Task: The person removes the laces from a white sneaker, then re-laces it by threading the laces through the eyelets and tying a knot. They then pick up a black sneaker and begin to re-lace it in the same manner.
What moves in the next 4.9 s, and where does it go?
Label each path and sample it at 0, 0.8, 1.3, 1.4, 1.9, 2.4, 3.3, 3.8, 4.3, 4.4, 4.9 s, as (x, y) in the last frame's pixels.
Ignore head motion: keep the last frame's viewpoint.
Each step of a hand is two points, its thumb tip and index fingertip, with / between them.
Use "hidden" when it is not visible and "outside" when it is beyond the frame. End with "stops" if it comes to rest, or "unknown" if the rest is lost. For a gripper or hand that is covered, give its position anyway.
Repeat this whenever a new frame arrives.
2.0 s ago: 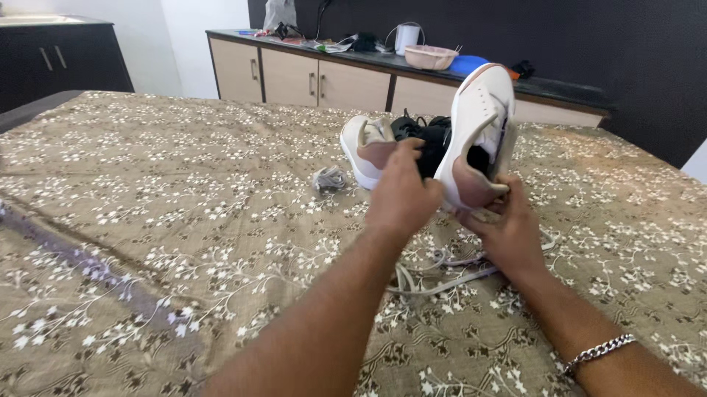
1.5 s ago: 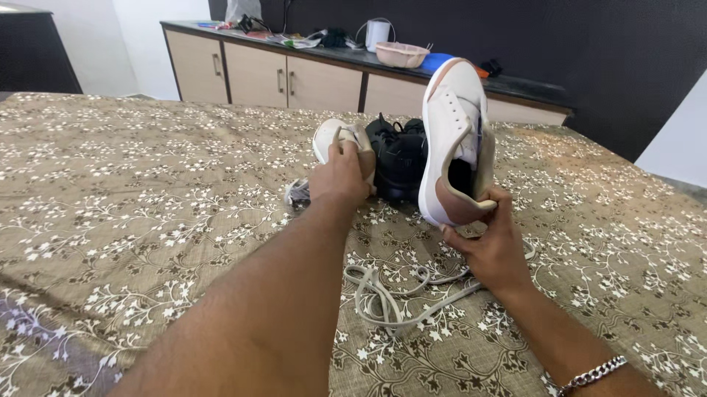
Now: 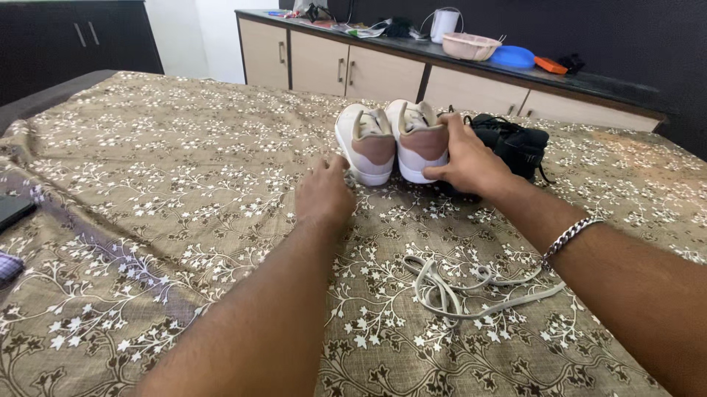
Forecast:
white sneaker with brown heel: (418, 141) (409, 144) (409, 153) (409, 154) (405, 152) (412, 150) stops
long white shoelace: (455, 292) (455, 292) (455, 292) (455, 292) (455, 292) (455, 292) (455, 292) (445, 272) (451, 195) (442, 177) (447, 243)
left hand: (342, 192)/(342, 169) (372, 168)/(363, 122) (369, 163)/(363, 131) (369, 158)/(365, 127) (370, 171)/(324, 146) (369, 191)/(375, 176) (436, 222)/(435, 215) (419, 251)/(420, 234) (282, 121)/(295, 134) (233, 110)/(256, 118) (272, 125)/(242, 84)
right hand: (423, 174)/(445, 118) (409, 170)/(435, 147) (409, 171)/(434, 149) (407, 172)/(435, 147) (424, 163)/(450, 138) (441, 197)/(452, 195) (433, 264)/(429, 210) (438, 249)/(435, 232) (503, 218)/(504, 225) (521, 209)/(530, 215) (555, 153)/(539, 179)

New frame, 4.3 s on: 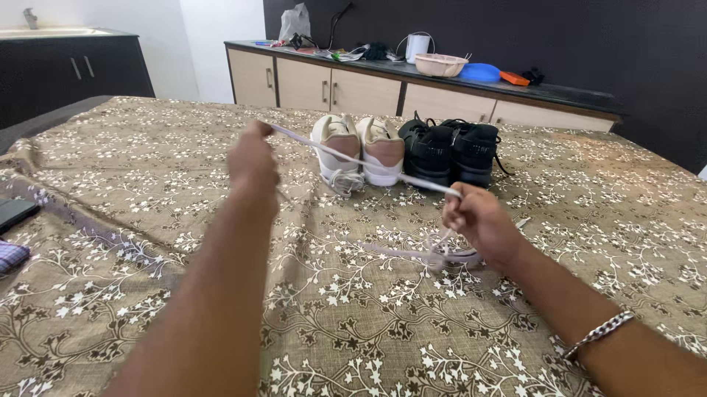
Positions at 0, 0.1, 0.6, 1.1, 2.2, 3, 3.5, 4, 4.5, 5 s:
long white shoelace: (407, 182) (395, 166) (409, 226) (401, 205) (334, 218) (329, 217) (328, 220) (343, 225) (339, 227) (345, 222)
left hand: (263, 129)/(275, 140) (222, 121)/(242, 128) (254, 131)/(229, 99) (388, 191)/(399, 199) (402, 194)/(404, 195) (428, 200)/(428, 199) (402, 188)/(400, 184) (463, 226)/(452, 224) (444, 202)/(442, 205) (446, 212)/(443, 217)
right hand: (457, 204)/(458, 208) (469, 193)/(475, 197) (491, 144)/(480, 166) (447, 184)/(449, 203) (451, 181)/(457, 208) (439, 200)/(426, 211) (468, 190)/(461, 210) (529, 179)/(526, 174) (455, 207)/(442, 224) (496, 174)/(489, 179)

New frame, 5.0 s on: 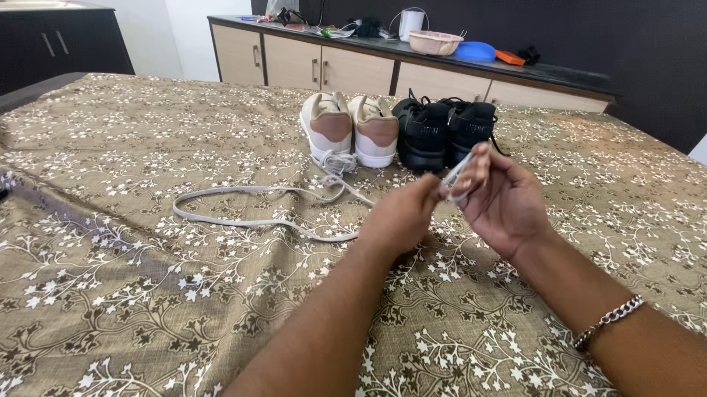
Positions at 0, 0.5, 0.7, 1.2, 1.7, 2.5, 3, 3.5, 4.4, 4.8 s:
long white shoelace: (337, 201) (352, 212) (356, 212) (355, 213) (467, 206) (493, 172) (476, 185) (477, 171) (447, 205) (483, 170)
left hand: (441, 190)/(437, 196) (466, 214)/(458, 208) (451, 190)/(447, 187) (440, 197)/(433, 199) (470, 219)/(460, 212) (452, 211)/(441, 203) (466, 209)/(455, 201) (439, 190)/(425, 181) (439, 183)/(428, 178) (445, 196)/(434, 198)
right hand: (493, 151)/(486, 156) (475, 168)/(463, 155) (451, 190)/(443, 209) (493, 152)/(485, 155) (483, 170)/(459, 164) (543, 137)/(515, 125) (499, 163)/(464, 189) (520, 142)/(493, 166) (462, 183)/(439, 221) (561, 134)/(488, 144)

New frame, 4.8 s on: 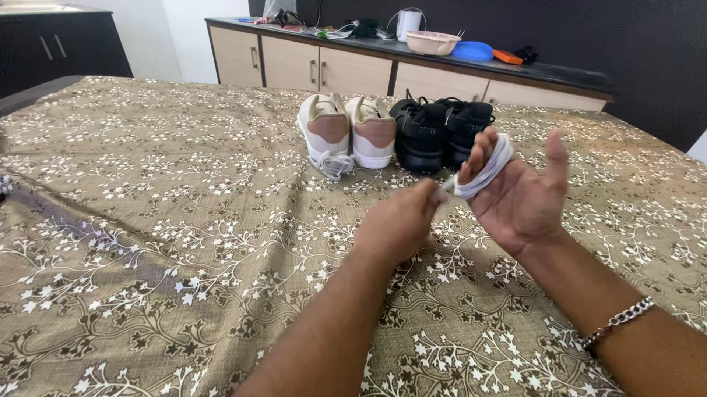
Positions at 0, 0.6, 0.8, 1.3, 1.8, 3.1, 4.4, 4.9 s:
long white shoelace: (484, 170) (466, 181) (451, 189) (441, 207) (450, 205) (454, 224) (436, 206) (394, 174)
left hand: (445, 197)/(434, 198) (458, 212)/(446, 213) (452, 204)/(446, 199) (435, 186)/(432, 179) (437, 199)/(442, 185) (442, 223)/(447, 189) (431, 192)/(431, 174) (391, 157)/(398, 149)
right hand: (562, 133)/(488, 143) (478, 167)/(442, 173) (469, 178)/(441, 210) (429, 217)/(439, 230) (457, 183)/(464, 217) (463, 212)/(454, 227) (449, 186)/(437, 184) (443, 193)/(435, 191)

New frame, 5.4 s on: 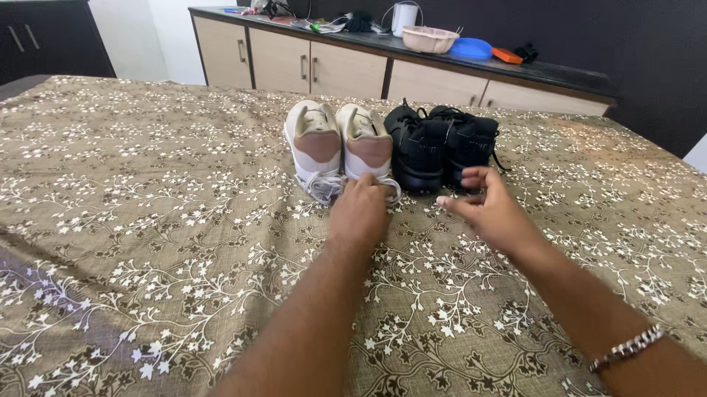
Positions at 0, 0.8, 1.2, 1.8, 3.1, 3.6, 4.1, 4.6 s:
black sneaker: (416, 149) (419, 146) (422, 145) (395, 59) (420, 173) (420, 178) (422, 184) (412, 183)
black sneaker: (467, 143) (472, 149) (476, 148) (451, 136) (427, 131) stops
left hand: (388, 213)/(392, 191) (437, 175)/(438, 122) (437, 167)/(437, 124) (403, 93)/(409, 37) (333, 170)/(341, 181) (341, 205)/(339, 158) (350, 208)/(339, 147) (374, 213)/(320, 149)
right hand: (441, 200)/(465, 178) (461, 169)/(505, 120) (468, 160)/(509, 121) (447, 149)/(491, 112) (484, 193)/(516, 163) (475, 196)/(525, 158) (479, 191)/(513, 176) (464, 201)/(480, 195)

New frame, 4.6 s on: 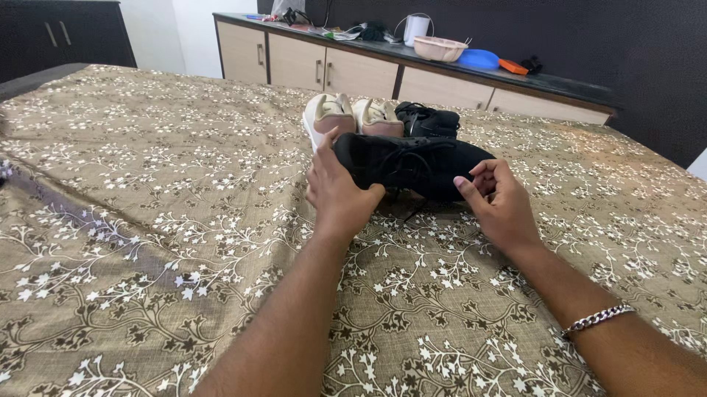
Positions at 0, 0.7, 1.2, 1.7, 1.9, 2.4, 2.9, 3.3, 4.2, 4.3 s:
left hand: (378, 192)/(333, 132) (368, 198)/(368, 144) (371, 191)/(368, 152) (376, 191)/(365, 152) (376, 192)/(366, 152) (374, 191)/(368, 154) (375, 194)/(382, 148) (395, 183)/(406, 166) (318, 118)/(284, 98) (337, 144)/(302, 125)
right hand: (460, 183)/(474, 179) (435, 178)/(443, 161) (434, 174)/(429, 184) (526, 157)/(514, 163) (490, 157)/(475, 173) (465, 171)/(463, 175) (492, 162)/(485, 175) (439, 188)/(449, 167) (434, 194)/(445, 181) (435, 191)/(446, 181)

